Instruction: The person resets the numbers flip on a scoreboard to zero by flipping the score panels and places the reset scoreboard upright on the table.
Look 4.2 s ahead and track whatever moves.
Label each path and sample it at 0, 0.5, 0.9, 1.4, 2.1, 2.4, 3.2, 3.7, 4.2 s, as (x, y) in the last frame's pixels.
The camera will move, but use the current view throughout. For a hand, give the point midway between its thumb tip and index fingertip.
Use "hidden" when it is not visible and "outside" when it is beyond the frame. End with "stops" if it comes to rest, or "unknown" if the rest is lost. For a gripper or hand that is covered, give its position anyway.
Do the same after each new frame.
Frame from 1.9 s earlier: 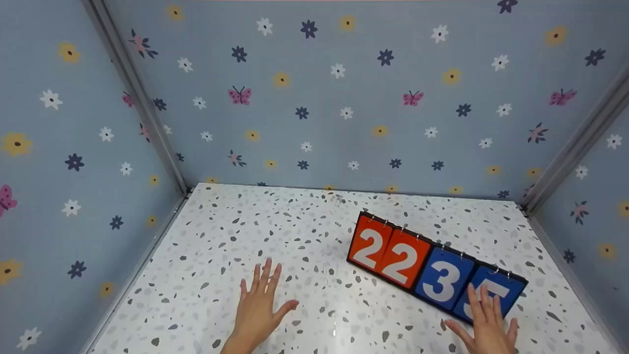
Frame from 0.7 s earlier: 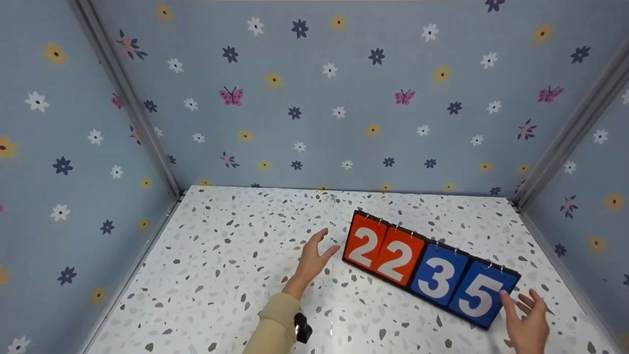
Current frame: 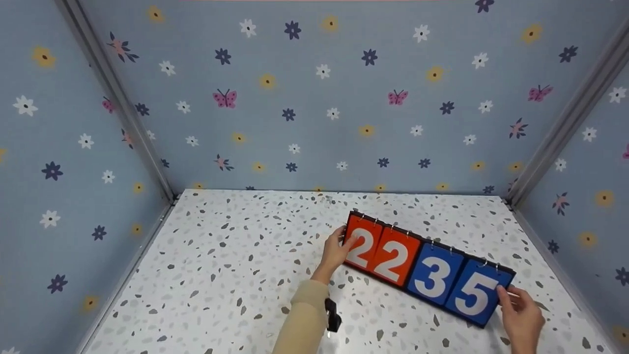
flip scoreboard with red and blue number cards: (424, 266) (421, 267) (410, 267) (389, 266) (361, 269) (355, 272) (348, 281) stops
left hand: (343, 226) (342, 229) (332, 233) (312, 240) (285, 251) (279, 255) (270, 266) stops
right hand: (497, 281) (493, 279) (481, 272) (458, 263) (428, 259) (423, 260) (418, 270) stops

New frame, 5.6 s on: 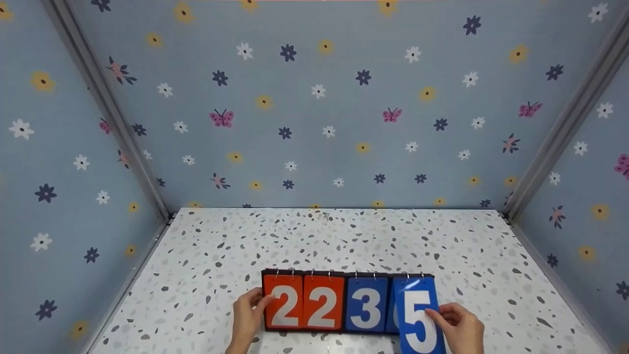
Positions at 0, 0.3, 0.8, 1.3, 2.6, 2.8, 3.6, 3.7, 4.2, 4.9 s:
right hand: (426, 305) (426, 297) (431, 287) (431, 260) (428, 264) (433, 275) (416, 299) (415, 300) stops

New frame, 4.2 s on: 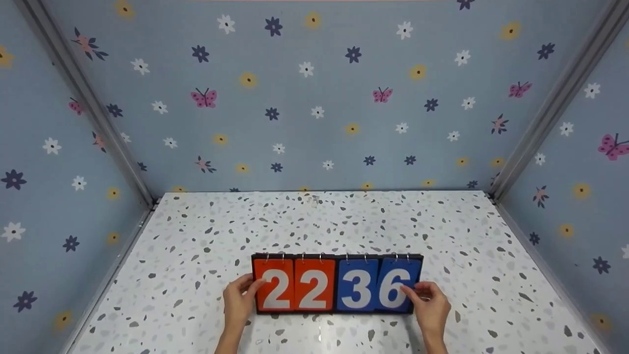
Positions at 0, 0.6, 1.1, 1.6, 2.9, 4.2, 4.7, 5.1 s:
right hand: (402, 280) (405, 284) (413, 282) (420, 282) (421, 240) (411, 222) (419, 243) (418, 265)

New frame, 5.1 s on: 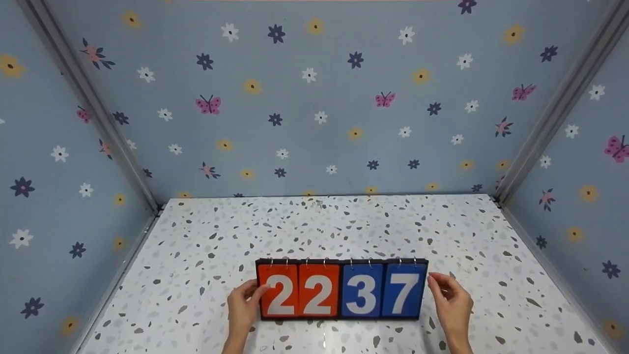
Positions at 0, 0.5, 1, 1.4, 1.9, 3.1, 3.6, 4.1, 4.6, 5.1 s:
right hand: (423, 270) (413, 283) (407, 284) (407, 286) (412, 289) (426, 278) (428, 256) (421, 229) (415, 223) (420, 235)

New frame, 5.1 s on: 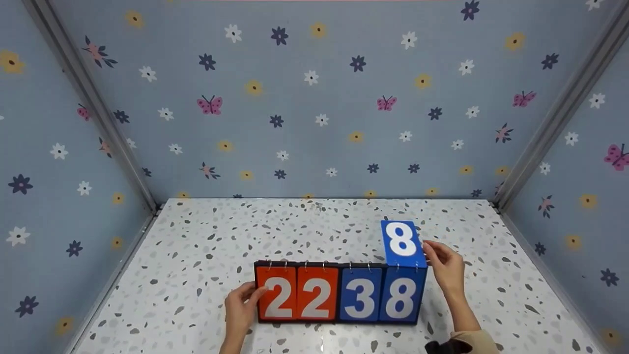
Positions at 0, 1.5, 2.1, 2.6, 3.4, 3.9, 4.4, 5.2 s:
right hand: (419, 239) (415, 281) (406, 292) (409, 295) (426, 292) (426, 275) (424, 249) (410, 229)

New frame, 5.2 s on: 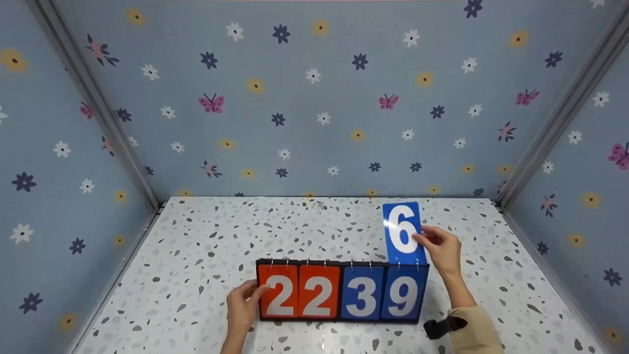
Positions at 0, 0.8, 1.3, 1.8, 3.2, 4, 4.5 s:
right hand: (412, 227) (425, 252) (419, 279) (407, 290) (429, 291) (420, 235) (411, 221)

